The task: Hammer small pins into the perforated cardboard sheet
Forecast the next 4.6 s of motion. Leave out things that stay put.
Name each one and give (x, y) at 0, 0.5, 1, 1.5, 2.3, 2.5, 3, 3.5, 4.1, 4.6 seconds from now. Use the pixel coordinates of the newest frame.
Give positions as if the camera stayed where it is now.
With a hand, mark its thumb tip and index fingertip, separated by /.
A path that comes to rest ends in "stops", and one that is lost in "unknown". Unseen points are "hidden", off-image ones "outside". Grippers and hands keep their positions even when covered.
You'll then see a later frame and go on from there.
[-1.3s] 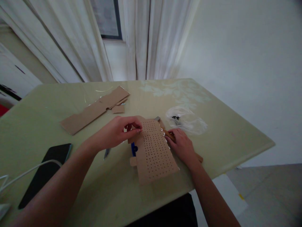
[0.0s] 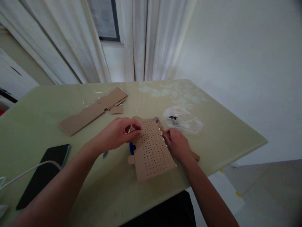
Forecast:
hammer with wooden handle: (167, 134) (169, 129) (173, 119) (168, 119) (162, 125) (164, 120) (164, 120) (162, 124) (161, 127) (160, 125)
left hand: (140, 132)/(141, 132) (140, 130)/(142, 131) (139, 130)/(141, 131) (140, 129)/(142, 130) (141, 131)/(140, 134) (141, 131)/(140, 133) (141, 132)/(141, 133) (140, 132)/(140, 133) (140, 133)/(139, 136) (142, 141)/(139, 136)
right hand: (164, 134)/(166, 134) (170, 131)/(170, 133) (172, 123)/(178, 134) (169, 125)/(177, 133) (162, 128)/(170, 136) (164, 126)/(168, 130) (163, 126)/(167, 131) (161, 129)/(166, 134) (160, 131)/(163, 134) (159, 131)/(161, 133)

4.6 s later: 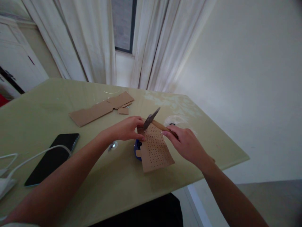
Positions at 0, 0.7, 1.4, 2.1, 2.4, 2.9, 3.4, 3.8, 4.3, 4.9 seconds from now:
hammer with wooden handle: (163, 128) (198, 117) (201, 125) (201, 125) stops
small metal pin: hidden hidden hidden (119, 131) (135, 116) (146, 128) (147, 130) stops
left hand: (146, 140)/(143, 135) (127, 125)/(120, 126) (113, 142)/(110, 140) (120, 130)/(114, 133) (134, 110)/(132, 111) (146, 124)/(148, 126) (145, 127)/(148, 129) stops
right hand: (163, 132)/(163, 135) (193, 121)/(187, 122) (195, 128)/(189, 128) (194, 128)/(188, 128) stops

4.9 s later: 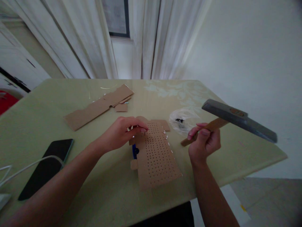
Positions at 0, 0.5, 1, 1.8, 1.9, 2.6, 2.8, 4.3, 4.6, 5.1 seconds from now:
hammer with wooden handle: (216, 124) (216, 124) (181, 125) (171, 126) (169, 128) (171, 124) (169, 131) (199, 146) (210, 151) (215, 153)
left hand: (143, 129)/(148, 131) (144, 131)/(146, 132) (146, 131)/(147, 132) (149, 133)/(146, 133) (148, 133)/(145, 134) (149, 134)/(147, 135) (150, 136)/(146, 137) (117, 115)/(120, 110) (56, 151)/(65, 141) outside
right hand: (206, 129)/(198, 128) (206, 128)/(198, 127) (180, 132)/(177, 133) (171, 134)/(176, 136) (171, 135)/(176, 139) (172, 134)/(174, 136) (170, 137)/(174, 139) (199, 160)/(192, 152) (207, 165)/(199, 153) unknown

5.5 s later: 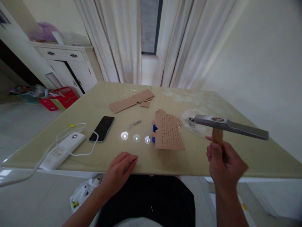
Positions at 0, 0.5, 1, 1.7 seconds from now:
left hand: (134, 161)/(137, 160) (137, 164)/(140, 161) (111, 144)/(107, 135) (99, 136)/(94, 130)

